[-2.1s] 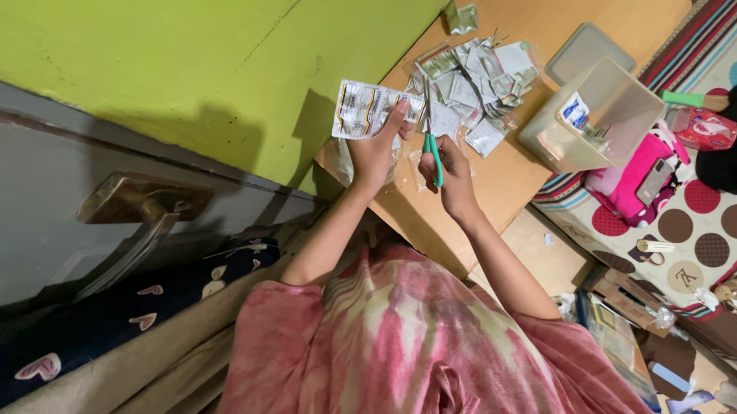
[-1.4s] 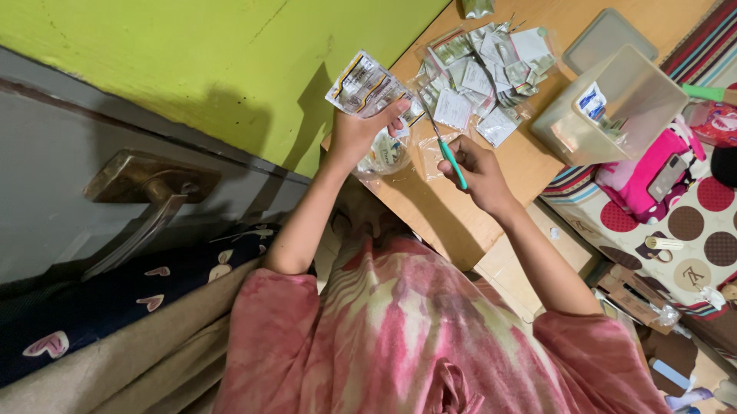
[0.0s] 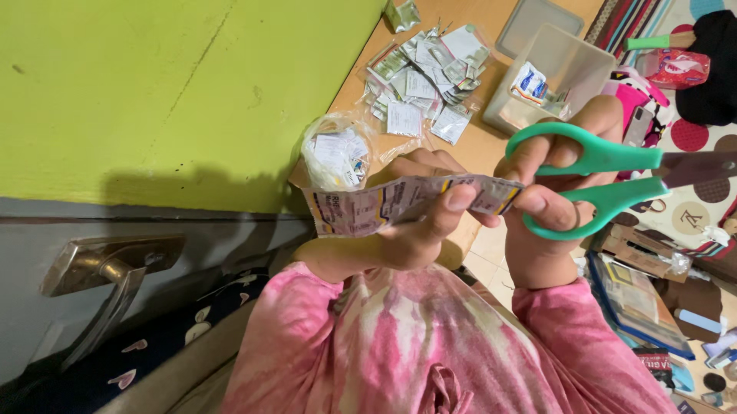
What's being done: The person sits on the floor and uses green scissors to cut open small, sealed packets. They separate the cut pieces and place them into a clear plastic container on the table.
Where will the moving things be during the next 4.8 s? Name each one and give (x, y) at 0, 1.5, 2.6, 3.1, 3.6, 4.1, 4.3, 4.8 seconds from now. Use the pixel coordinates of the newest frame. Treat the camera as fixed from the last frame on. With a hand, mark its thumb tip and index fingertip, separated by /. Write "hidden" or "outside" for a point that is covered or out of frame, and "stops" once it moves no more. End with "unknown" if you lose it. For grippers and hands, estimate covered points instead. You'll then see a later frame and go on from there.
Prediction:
green-handled scissors: (651, 173) (667, 148) (614, 146) (420, 132) (384, 146) (389, 143) (392, 142) (397, 144)
foil pill strip with yellow stripes: (412, 200) (437, 178) (429, 133) (364, 134) (352, 152) (361, 155) (364, 153) (369, 155)
left hand: (473, 188)/(493, 211) (491, 182)/(502, 175) (412, 125)/(425, 101) (362, 104)/(362, 102) (346, 122)/(349, 121) (357, 125)/(359, 129) (360, 124)/(362, 121) (366, 124)/(366, 127)
right hand: (526, 194)/(570, 153) (554, 165)/(584, 143) (517, 156)/(555, 132) (411, 158)/(417, 135) (380, 167)/(391, 161) (385, 161)/(398, 162) (388, 161)/(400, 162) (394, 161)/(407, 164)

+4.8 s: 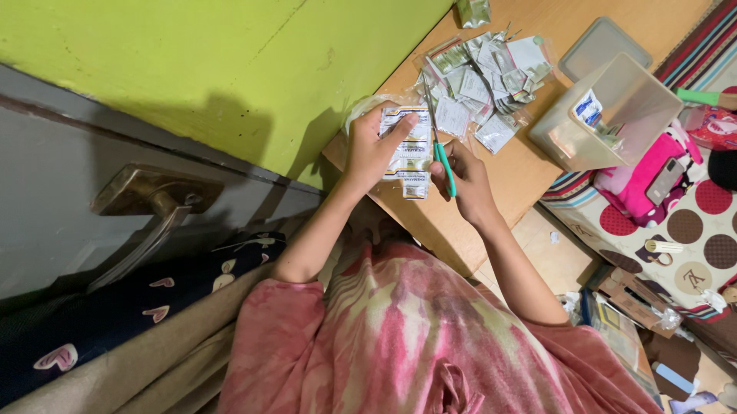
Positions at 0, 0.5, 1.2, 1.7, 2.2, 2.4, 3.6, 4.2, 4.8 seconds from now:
green-handled scissors: (438, 145) (437, 154) (442, 160) (440, 163) (444, 161) (445, 160) (446, 148) (508, 97) (469, 131)
foil pill strip with yellow stripes: (409, 149) (386, 153) (376, 159) (381, 165) (386, 163) (385, 160) (389, 163) (432, 114) (416, 116)
left hand: (415, 118)/(412, 122) (401, 125)/(402, 123) (396, 136)/(396, 130) (403, 147)/(404, 141) (397, 131)/(396, 131) (398, 124)/(389, 130) (403, 131)/(394, 139) (423, 147)/(430, 140) (434, 111)/(436, 111)
right hand: (432, 161)/(441, 167) (434, 174)/(446, 173) (444, 180)/(465, 177) (443, 183)/(461, 179) (446, 180)/(464, 176) (447, 178)/(462, 177) (440, 157)/(451, 161) (473, 117)/(493, 115) (461, 149)/(464, 145)

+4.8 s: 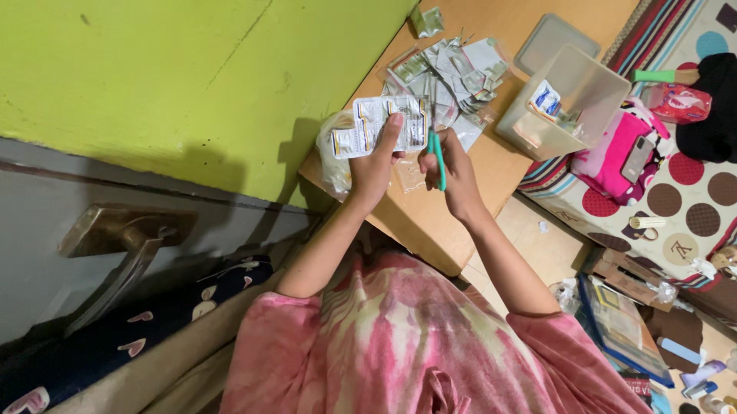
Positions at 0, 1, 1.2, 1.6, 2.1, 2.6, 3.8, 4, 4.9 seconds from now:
green-handled scissors: (433, 135) (430, 139) (430, 139) (431, 150) (427, 160) (421, 162) (412, 165) (412, 166) (420, 163)
foil pill strip with yellow stripes: (380, 127) (379, 128) (377, 127) (361, 128) (343, 136) (343, 142) (359, 155) (358, 157) (367, 162)
left hand: (397, 120)/(399, 119) (397, 120)/(401, 125) (395, 121)/(397, 124) (381, 126)/(379, 129) (364, 137)/(356, 138) (363, 149)/(355, 141) (377, 164)/(372, 160) (378, 166)/(374, 165) (383, 171)/(380, 169)
right hand: (427, 153)/(431, 148) (424, 158)/(433, 161) (424, 160)/(434, 162) (430, 172)/(439, 171) (431, 184)/(441, 178) (426, 186)/(438, 181) (416, 188)/(426, 183) (414, 188)/(424, 183) (421, 177)/(428, 178)

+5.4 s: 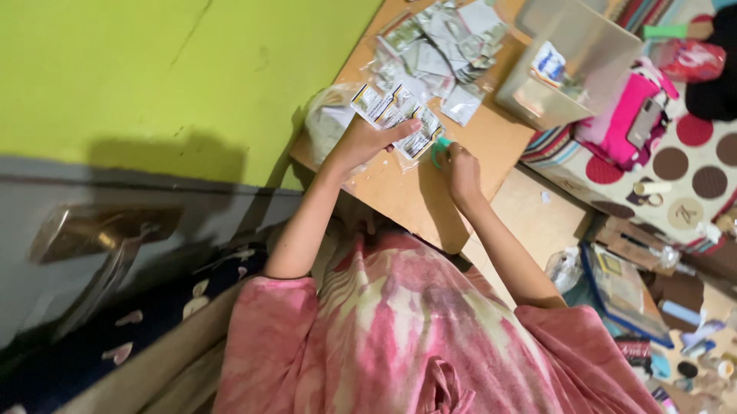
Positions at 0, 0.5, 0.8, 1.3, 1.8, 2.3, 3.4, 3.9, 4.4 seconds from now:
green-handled scissors: (439, 146) (444, 136) (448, 130) stops
foil pill strip with yellow stripes: (400, 118) (460, 121) (494, 108) (489, 101) (516, 102) (560, 76) hidden hidden hidden
left hand: (417, 126)/(410, 118) (474, 150)/(474, 127) (490, 124)/(496, 85) (490, 103)/(489, 99) (508, 100)/(496, 100) (550, 65)/(559, 54) (577, 80)/(560, 85) (563, 56)/(555, 57) (447, 42)/(444, 46)
right hand: (441, 154)/(449, 154) (486, 132)/(477, 128) (510, 118)/(507, 114) (510, 104)/(520, 97) (543, 107)/(539, 107) (568, 69)/(572, 71) (546, 80)/(546, 72) (580, 25)/(587, 31) outside

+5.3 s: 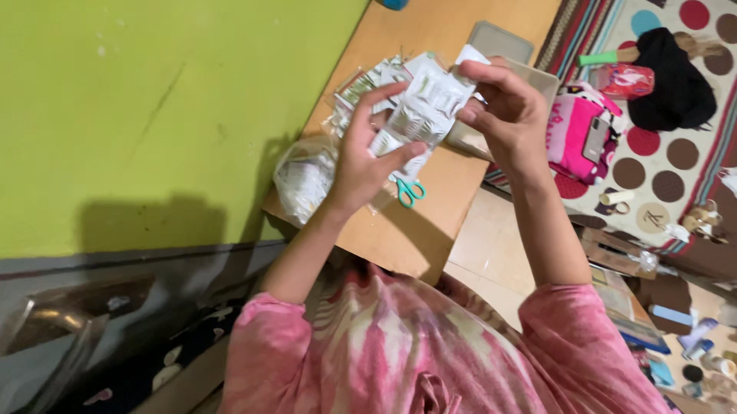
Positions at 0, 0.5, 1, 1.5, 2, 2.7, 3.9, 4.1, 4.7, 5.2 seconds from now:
foil pill strip with pink and blue edge: (428, 108) (415, 157) (466, 224) (470, 236) (465, 239) (461, 237) (442, 142) (447, 153) (449, 173) (445, 182)
left hand: (421, 149)/(401, 91) (380, 175)/(364, 145) (460, 282)/(457, 225) (450, 287)/(453, 240) (449, 296)/(455, 247) (444, 293)/(451, 241) (429, 253)/(422, 207) (415, 225)/(384, 183) (418, 236)/(412, 200) (416, 246)/(410, 211)
right hand: (466, 111)/(470, 73) (471, 186)/(506, 151) (496, 183)/(530, 151) (526, 205)/(573, 181) (523, 210)/(567, 188) (515, 210)/(557, 190) (436, 209)/(437, 159) (457, 193)/(449, 145) (488, 176)/(468, 184) (479, 179)/(456, 177)

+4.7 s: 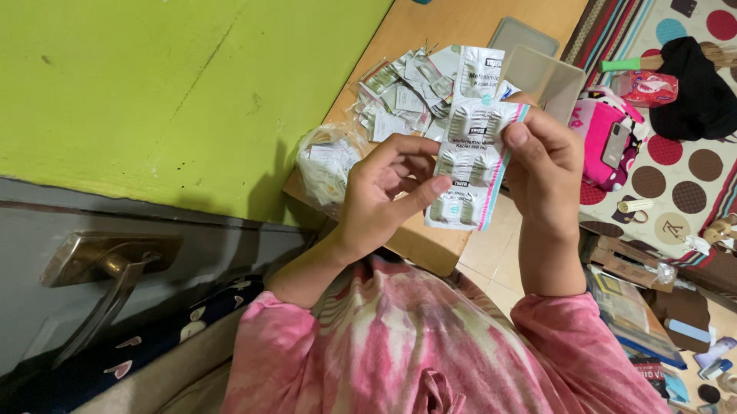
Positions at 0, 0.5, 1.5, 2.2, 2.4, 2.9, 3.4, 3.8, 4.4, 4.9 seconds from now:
foil pill strip with pink and blue edge: (473, 147) (469, 157) (452, 176) (471, 196) (470, 197) (466, 198) (462, 168) (465, 141) (459, 143) (449, 160)
left hand: (444, 186)/(440, 152) (441, 197)/(437, 163) (410, 166)/(376, 99) (421, 182)/(382, 133) (420, 183)/(383, 137) (416, 184)/(379, 138) (420, 157)/(413, 137) (458, 166)/(454, 119) (438, 169)/(458, 153) (435, 182)/(445, 161)
right hand: (518, 129)/(497, 140) (508, 134)/(485, 134) (503, 196)/(486, 186) (505, 226)/(499, 213) (506, 225)/(499, 214) (502, 225)/(498, 218) (506, 198)/(496, 201) (483, 170)/(467, 148) (478, 159)/(484, 99) (461, 187)/(482, 99)

